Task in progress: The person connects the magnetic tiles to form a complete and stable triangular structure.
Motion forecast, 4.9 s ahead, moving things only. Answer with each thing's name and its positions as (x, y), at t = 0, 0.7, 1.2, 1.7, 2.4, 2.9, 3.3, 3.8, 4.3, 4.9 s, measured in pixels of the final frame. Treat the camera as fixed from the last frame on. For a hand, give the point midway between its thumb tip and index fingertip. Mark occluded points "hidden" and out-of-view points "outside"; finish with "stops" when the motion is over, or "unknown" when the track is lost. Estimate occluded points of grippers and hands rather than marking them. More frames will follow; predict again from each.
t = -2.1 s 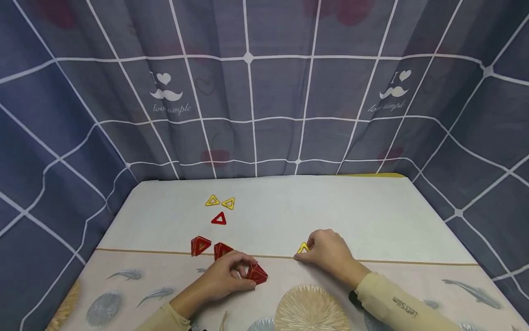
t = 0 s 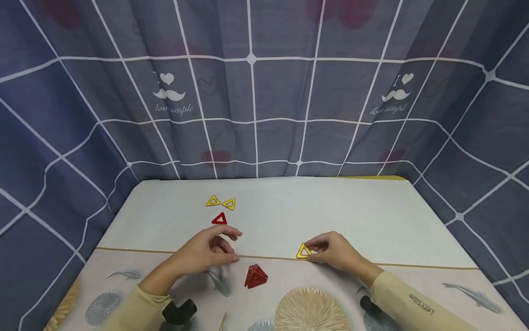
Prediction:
red and yellow triangular magnetic tile: (220, 219) (220, 219) (221, 218) (222, 217) (227, 212) (233, 211) (243, 215) (267, 228) (280, 241) (288, 246)
left hand: (237, 249) (225, 217) (221, 220) (220, 221) (228, 218) (234, 214) (243, 219) (267, 232) (282, 248) (288, 253)

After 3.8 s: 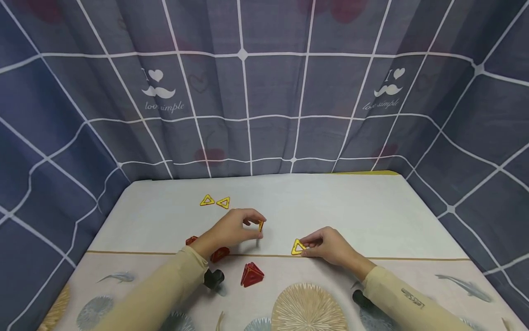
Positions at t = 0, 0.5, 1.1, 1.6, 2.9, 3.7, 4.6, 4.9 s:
red and yellow triangular magnetic tile: (261, 226) (275, 239) (283, 244) (289, 246) stops
left hand: (262, 230) (277, 246) (284, 250) (288, 253) (274, 248) (282, 249) (286, 250) (287, 250)

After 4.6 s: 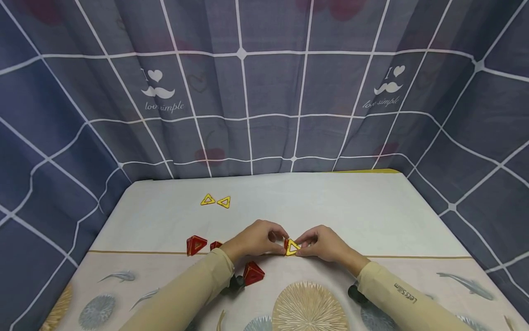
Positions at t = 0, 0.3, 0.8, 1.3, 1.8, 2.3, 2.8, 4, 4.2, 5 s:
yellow and red triangular magnetic tile: (224, 201) (224, 201) (224, 201) (224, 201) (224, 201) (224, 201) (227, 201) (235, 205) (234, 205) (241, 211)
left hand: (286, 249) (287, 249) (289, 248) (280, 241) (242, 207) (219, 200) (222, 206) (230, 210) (229, 210) (242, 216)

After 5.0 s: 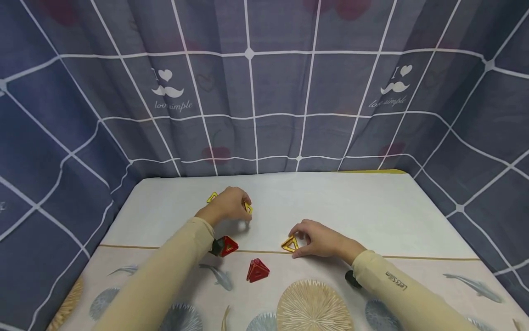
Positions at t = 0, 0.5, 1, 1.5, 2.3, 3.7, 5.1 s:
yellow and red triangular magnetic tile: (247, 208) (262, 221) (268, 233) (271, 235) (283, 243) stops
left hand: (248, 214) (262, 230) (267, 242) (270, 244) (282, 248) (278, 240) (213, 196)

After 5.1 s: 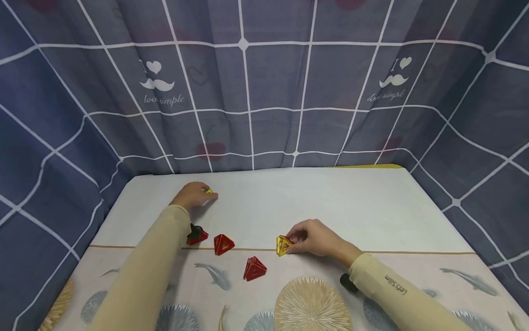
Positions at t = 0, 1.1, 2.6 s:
yellow and red triangular magnetic tile: (209, 192) (218, 195) (275, 235)
left hand: (208, 194) (220, 201) (276, 244)

